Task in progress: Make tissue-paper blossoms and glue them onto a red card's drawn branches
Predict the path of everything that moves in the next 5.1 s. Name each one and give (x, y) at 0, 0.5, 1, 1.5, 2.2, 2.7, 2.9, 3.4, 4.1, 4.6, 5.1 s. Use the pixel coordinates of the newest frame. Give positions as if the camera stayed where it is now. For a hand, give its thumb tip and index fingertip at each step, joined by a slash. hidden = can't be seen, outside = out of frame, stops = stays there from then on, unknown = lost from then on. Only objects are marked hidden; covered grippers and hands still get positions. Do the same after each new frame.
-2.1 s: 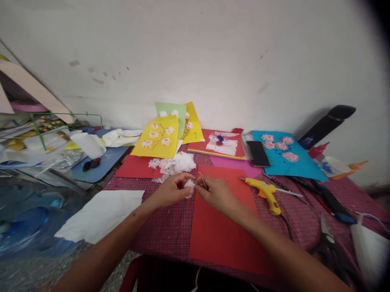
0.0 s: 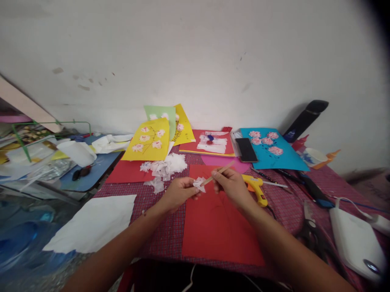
wooden craft stick: (217, 174) (212, 187) (209, 181) (216, 176) (223, 180) (217, 184) (218, 182) (215, 168) (212, 162) (210, 165) (212, 167)
small tissue paper square: (199, 185) (199, 184) (196, 187) (196, 189) (197, 192) (200, 193) (203, 194) (202, 186) (204, 177) (204, 179) (204, 180)
left hand: (201, 190)/(201, 189) (200, 189)/(201, 191) (197, 193)/(199, 187) (180, 189)/(182, 181) (202, 195)/(200, 188) (204, 198)/(203, 189) (206, 197)/(206, 189) (203, 190)/(204, 178) (204, 180)/(206, 177) (203, 180)/(208, 178) (199, 182)/(204, 182)
right hand: (212, 171)/(215, 178) (203, 189)/(202, 194) (196, 188)/(200, 195) (203, 184)/(207, 187) (224, 167)/(215, 182) (213, 176)/(213, 190) (216, 173)/(213, 185) (212, 167)/(216, 176) (207, 166)/(209, 173) (207, 169)/(208, 175) (208, 172)/(208, 177)

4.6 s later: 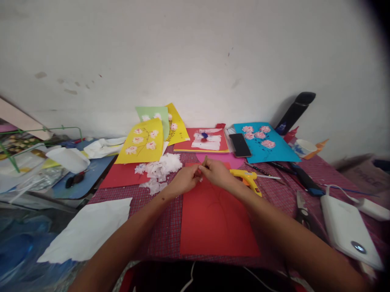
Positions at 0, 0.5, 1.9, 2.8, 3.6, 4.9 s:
wooden craft stick: (204, 162) (206, 164) (209, 167) (209, 169) (212, 177) (200, 186)
small tissue paper square: (162, 187) (162, 187) (162, 187) (162, 187) (163, 188) (180, 187)
left hand: (198, 178)/(202, 176) (194, 180)/(199, 180) (194, 180)/(197, 181) (197, 179)/(196, 184) (162, 184)/(165, 182) (182, 185)/(184, 185)
right hand: (201, 167)/(202, 173) (202, 169)/(203, 175) (206, 168)/(207, 174) (207, 168)/(208, 174) (210, 175)/(214, 185) (196, 189)/(192, 189)

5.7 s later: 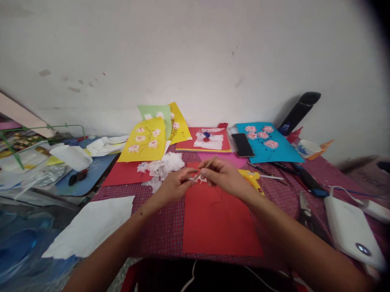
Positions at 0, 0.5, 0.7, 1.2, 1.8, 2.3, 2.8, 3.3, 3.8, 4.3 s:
wooden craft stick: (205, 167) (202, 163) (203, 164) (205, 165) (210, 173) (211, 174) (213, 174) (217, 174) (208, 181) (207, 179)
small tissue paper square: (195, 178) (199, 177) (201, 178) (202, 179) (203, 179) (203, 179) (203, 179) hidden hidden hidden
left hand: (195, 182)/(198, 173) (195, 181)/(198, 178) (197, 180)/(200, 179) (198, 180)/(202, 179) (196, 184)/(203, 183) (202, 181)/(199, 183) (199, 181)/(198, 185) (184, 177)/(188, 176) (179, 184)/(186, 178) (187, 181)/(188, 181)
right hand: (201, 170)/(202, 173) (199, 168)/(198, 174) (201, 169)/(201, 174) (203, 170)/(202, 175) (210, 177)/(205, 182) (209, 177)/(203, 181) (212, 177)/(206, 180) (217, 175)/(212, 178) (205, 181)/(202, 185) (206, 182)/(201, 180)

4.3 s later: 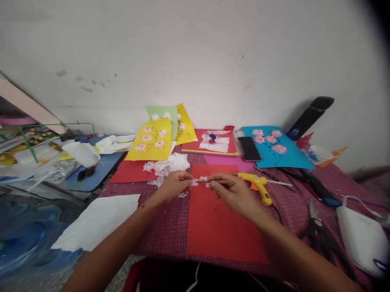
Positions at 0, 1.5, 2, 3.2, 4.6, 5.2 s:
wooden craft stick: (213, 182) (208, 169) (208, 170) (214, 174) (213, 183) (205, 184)
small tissue paper square: (193, 182) (203, 178) (205, 181) (207, 180) hidden hidden
left hand: (192, 182)/(193, 182) (198, 183)/(203, 180) (202, 183)/(206, 181) (201, 186)/(202, 186) (170, 178)/(166, 183) (183, 184)/(179, 187)
right hand: (212, 184)/(207, 182) (205, 170)/(207, 175) (207, 172)/(208, 177) (212, 174)/(212, 178) (210, 181)/(212, 188) (205, 187)/(203, 186)

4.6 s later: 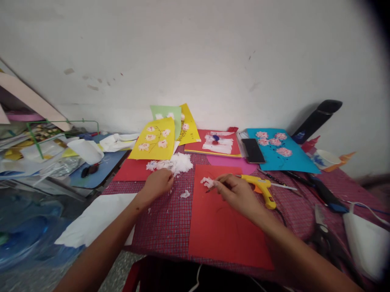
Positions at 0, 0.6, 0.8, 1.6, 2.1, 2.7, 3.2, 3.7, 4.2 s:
wooden craft stick: (218, 184) (210, 185) (210, 185) (210, 173) (209, 166) (206, 167) (209, 168) (208, 172) (212, 172)
small tissue paper square: hidden (186, 187) (189, 188) (196, 183) (203, 178) (204, 181) (206, 182) stops
left hand: (173, 177)/(169, 183) (187, 184)/(183, 187) (190, 184)/(186, 187) (196, 184)/(195, 179) (200, 182)/(203, 176) (201, 181)/(205, 178) (202, 182)/(206, 180) (202, 183)/(204, 182) (202, 185)/(203, 188)
right hand: (215, 182)/(216, 190) (210, 188)/(208, 187) (209, 187)/(206, 188) (213, 171)/(210, 171) (205, 171)/(204, 173) (206, 171)/(207, 176) (207, 172)/(209, 177) (206, 176)/(208, 181) (210, 175)/(211, 180)

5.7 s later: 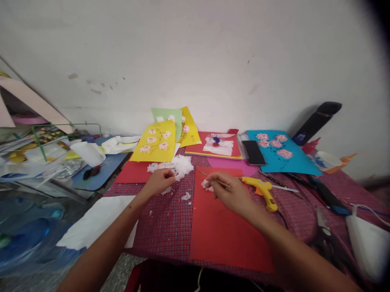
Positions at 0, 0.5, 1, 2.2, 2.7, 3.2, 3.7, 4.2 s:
wooden craft stick: (214, 180) (185, 171) (189, 167) (202, 172) (203, 171) (205, 170) stops
small tissue paper square: (177, 176) (176, 174) (175, 175) (186, 177) (193, 177) (204, 182) stops
left hand: (173, 178)/(173, 182) (172, 182)/(173, 184) (173, 180)/(176, 171) (187, 182)/(184, 179) (193, 178)/(193, 182) (202, 185)/(203, 188) stops
right hand: (213, 183)/(208, 183) (184, 176)/(180, 172) (185, 173)/(187, 170) (204, 167)/(200, 174) (207, 167)/(206, 167) (204, 172)/(207, 178) stops

